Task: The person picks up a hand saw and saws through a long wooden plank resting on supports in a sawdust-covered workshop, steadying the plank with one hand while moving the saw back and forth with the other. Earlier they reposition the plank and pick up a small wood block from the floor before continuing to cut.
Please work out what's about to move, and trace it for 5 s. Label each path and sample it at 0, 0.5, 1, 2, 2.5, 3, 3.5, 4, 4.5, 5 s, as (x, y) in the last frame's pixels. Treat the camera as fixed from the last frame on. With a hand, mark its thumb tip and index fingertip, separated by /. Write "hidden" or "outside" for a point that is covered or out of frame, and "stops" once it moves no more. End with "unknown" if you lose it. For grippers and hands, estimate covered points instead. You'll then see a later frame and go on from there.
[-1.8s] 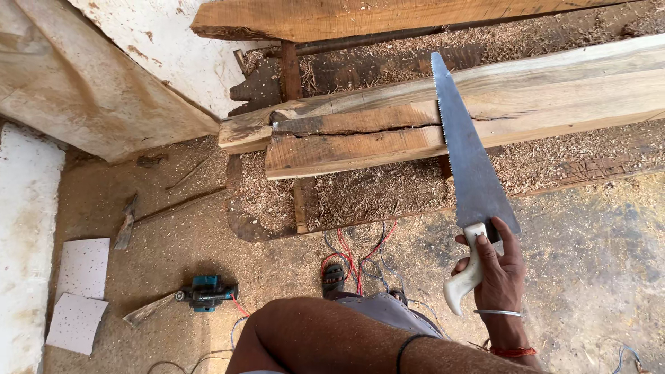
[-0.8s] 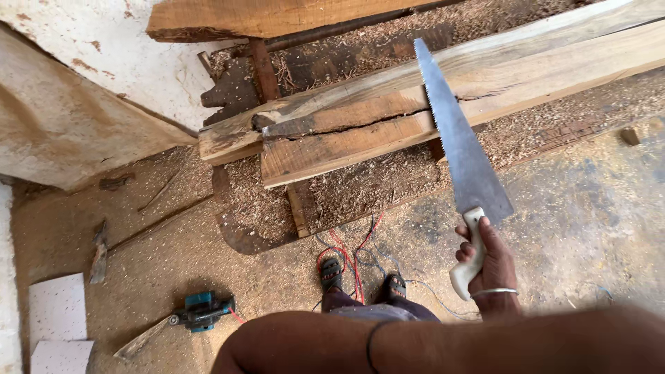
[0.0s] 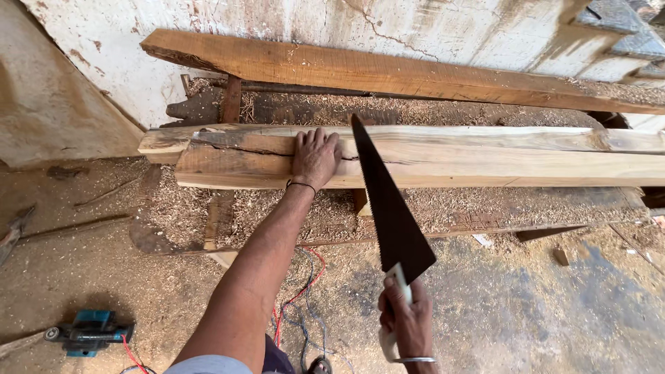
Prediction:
hand saw with white handle: (393, 222) (374, 215) (367, 218) (368, 226) (368, 208) (365, 203) (355, 176) (353, 169) (361, 191) (373, 226)
left hand: (340, 149)/(333, 138) (329, 147)/(323, 145) (337, 151)/(328, 148) (348, 160)/(343, 152) (338, 151)/(331, 148) (335, 146)/(327, 148) (335, 146)/(325, 151) (334, 147)/(323, 149) (338, 146)/(327, 149) (340, 146)/(328, 149)
right hand: (389, 279)/(387, 285) (374, 267)/(371, 263) (361, 265)/(358, 266) (356, 274)/(354, 295) (367, 265)/(361, 252) (365, 258)/(361, 248) (354, 221)/(356, 210) (350, 206)/(354, 197) (362, 239)/(357, 231) (374, 280)/(364, 275)

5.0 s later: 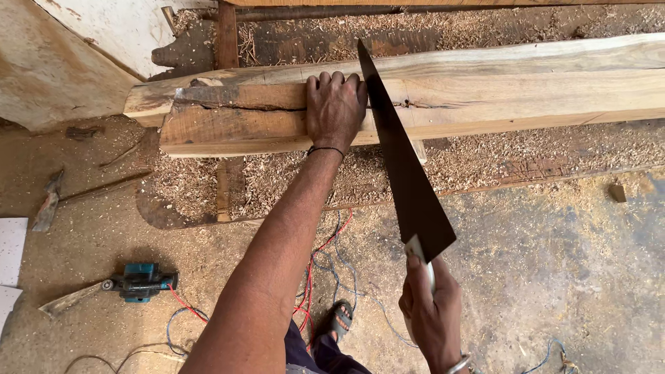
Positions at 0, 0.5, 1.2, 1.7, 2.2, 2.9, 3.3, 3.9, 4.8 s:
hand saw with white handle: (410, 187) (413, 190) (421, 200) (420, 199) (399, 138) (429, 223) (393, 112) (427, 228) (424, 183)
left hand: (364, 82)/(350, 87) (367, 79)/(351, 88) (369, 78)/(352, 84) (368, 76)/(352, 79) (363, 77)/(351, 78) (364, 78)/(355, 72) (358, 81)/(352, 75) (368, 79)/(360, 79) (358, 133)/(346, 61)
right hand: (413, 252)/(400, 243) (410, 251)/(403, 233) (420, 267)/(411, 253) (416, 268)/(409, 252) (400, 207)/(391, 192) (421, 290)/(414, 276) (391, 180)/(392, 166) (426, 309)/(413, 312) (434, 256)/(421, 263)

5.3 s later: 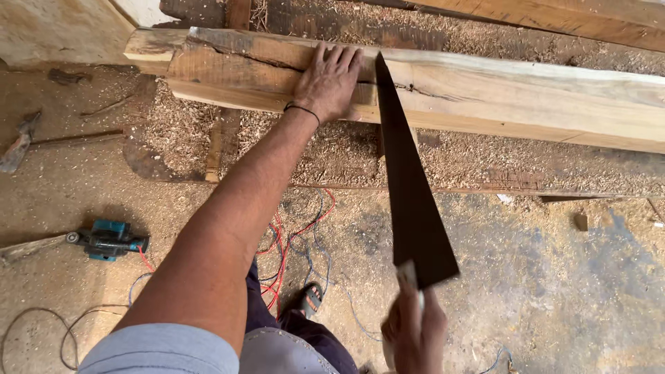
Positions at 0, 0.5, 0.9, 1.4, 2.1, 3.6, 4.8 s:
hand saw with white handle: (414, 208) (402, 137) (399, 77) (411, 140) (395, 86) (399, 199) (393, 197)
right hand: (404, 288)/(409, 259) (385, 208)/(385, 176) (394, 116)/(381, 141) (405, 200)/(408, 196) (387, 136)/(376, 147) (383, 268)/(380, 250) (375, 262)/(380, 243)

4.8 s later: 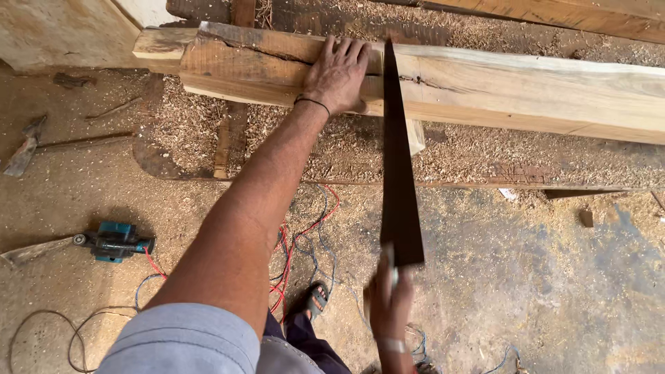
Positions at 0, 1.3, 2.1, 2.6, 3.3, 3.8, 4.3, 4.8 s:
hand saw with white handle: (400, 192) (392, 210) (407, 95) (402, 56) (402, 95) (402, 66) (405, 118) (412, 193)
right hand: (384, 257)/(388, 238) (374, 277)/(369, 277) (400, 159)/(395, 144) (398, 112)/(388, 125) (397, 157)/(391, 127) (395, 121)/(385, 131) (394, 182)/(397, 158) (403, 270)/(400, 250)

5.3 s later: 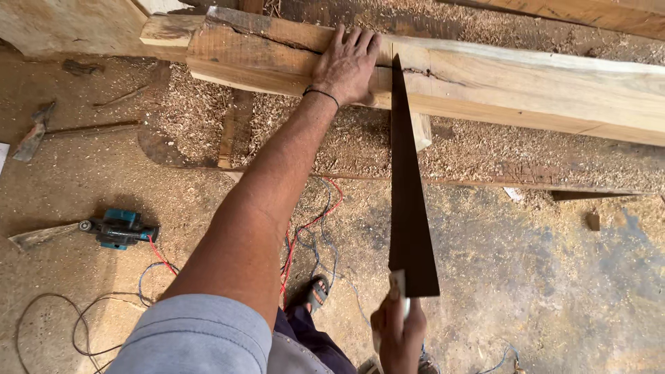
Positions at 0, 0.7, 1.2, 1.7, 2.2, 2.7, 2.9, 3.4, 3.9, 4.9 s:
hand saw with white handle: (409, 213) (412, 194) (398, 216) (399, 173) (406, 110) (411, 81) (398, 194) (404, 138) (410, 96) (407, 131)
left hand: (371, 107)/(374, 31) (371, 105)/(373, 32) (369, 92)/(376, 24) (370, 103)/(372, 30) (371, 105)/(370, 31) (372, 103)/(373, 31) (369, 101)/(374, 32) (372, 95)/(378, 27) (374, 105)/(374, 29) (371, 96)/(377, 28)
right hand: (395, 288)/(391, 270) (394, 264)/(398, 241) (383, 278)/(386, 259) (381, 241)/(381, 226) (390, 185)/(384, 181) (395, 151)/(391, 145) (382, 254)/(382, 239) (389, 206)/(391, 190) (394, 165)/(395, 153) (395, 195)/(399, 177)

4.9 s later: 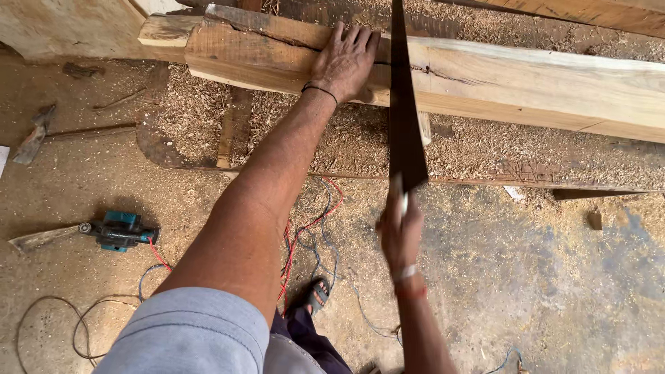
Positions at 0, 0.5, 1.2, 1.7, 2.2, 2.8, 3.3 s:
hand saw with white handle: (405, 130) (403, 181) (410, 101) (417, 142) (428, 197) (425, 198) (424, 212)
right hand: (394, 193)/(398, 175) (389, 238)/(388, 220) (401, 171)/(390, 178) (410, 206)/(401, 203) (418, 256)/(413, 240) (414, 257)/(414, 241) (414, 271)/(405, 263)

